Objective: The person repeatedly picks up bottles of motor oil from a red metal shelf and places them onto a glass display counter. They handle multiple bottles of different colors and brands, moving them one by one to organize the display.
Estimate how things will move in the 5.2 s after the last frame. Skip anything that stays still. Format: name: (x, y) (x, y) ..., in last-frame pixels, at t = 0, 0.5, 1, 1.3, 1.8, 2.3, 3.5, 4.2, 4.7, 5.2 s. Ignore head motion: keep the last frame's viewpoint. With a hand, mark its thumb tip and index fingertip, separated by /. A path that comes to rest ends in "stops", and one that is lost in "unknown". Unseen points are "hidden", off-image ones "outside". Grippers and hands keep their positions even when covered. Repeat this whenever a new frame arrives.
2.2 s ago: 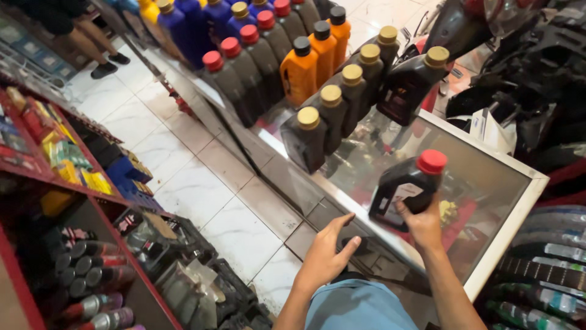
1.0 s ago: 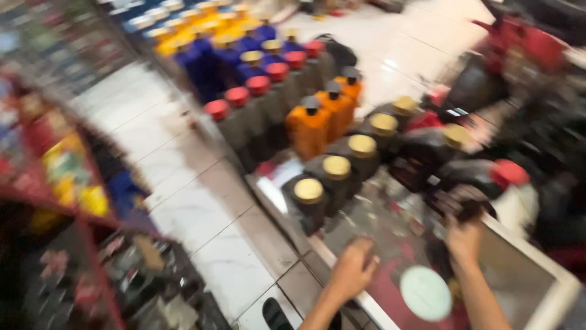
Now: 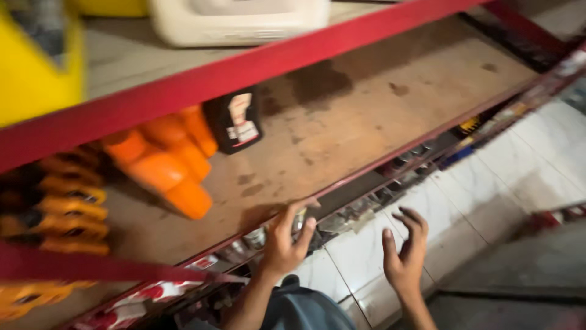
black oil bottle with red cap: (234, 121) (248, 78) (260, 76) (307, 66) (399, 219) (424, 293) outside outside outside hidden
left hand: (314, 219)/(312, 201) (278, 158)/(259, 138) (267, 121)/(230, 98) (282, 116)/(253, 92) (388, 231)/(374, 204) (410, 283)/(405, 276) outside outside outside outside
right hand: (386, 228)/(396, 213) (257, 91)/(258, 62) (263, 103)/(265, 76) (308, 84)/(301, 68) (394, 208)/(386, 197) (431, 283)/(434, 276) outside outside outside outside

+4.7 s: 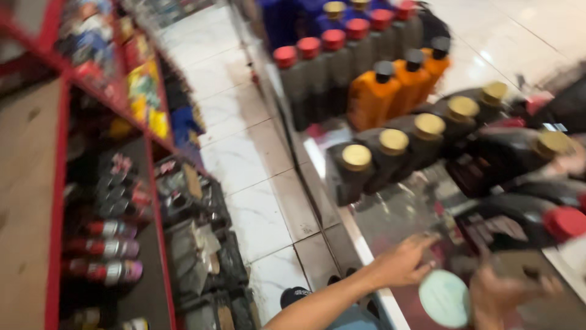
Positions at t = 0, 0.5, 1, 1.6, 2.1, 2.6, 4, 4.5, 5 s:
black oil bottle with red cap: outside outside outside outside hidden outside outside (124, 235) (282, 240)
left hand: (432, 266)/(437, 237) (250, 241)/(245, 231) outside outside outside outside outside (24, 261)/(12, 228) (213, 242)/(215, 194)
right hand: (483, 250)/(548, 273) (316, 205)/(328, 198) (149, 228)/(150, 222) outside unknown

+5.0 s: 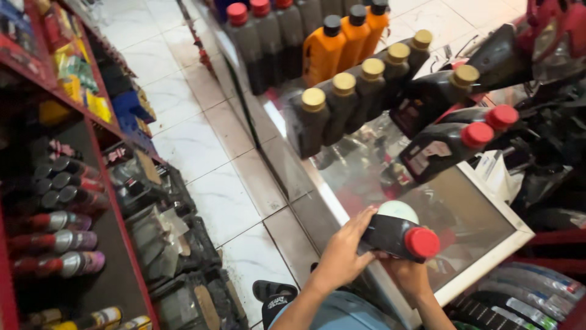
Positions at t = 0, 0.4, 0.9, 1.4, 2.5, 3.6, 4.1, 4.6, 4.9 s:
black oil bottle with red cap: (396, 237) (396, 176) (396, 152) hidden hidden hidden hidden hidden hidden
left hand: (385, 255)/(373, 206) (410, 202)/(376, 176) (390, 201)/(373, 177) (262, 264)/(253, 254) unknown
right hand: (383, 253)/(384, 240) (397, 206)/(405, 190) (384, 192)/(406, 173) (307, 209)/(308, 202) unknown

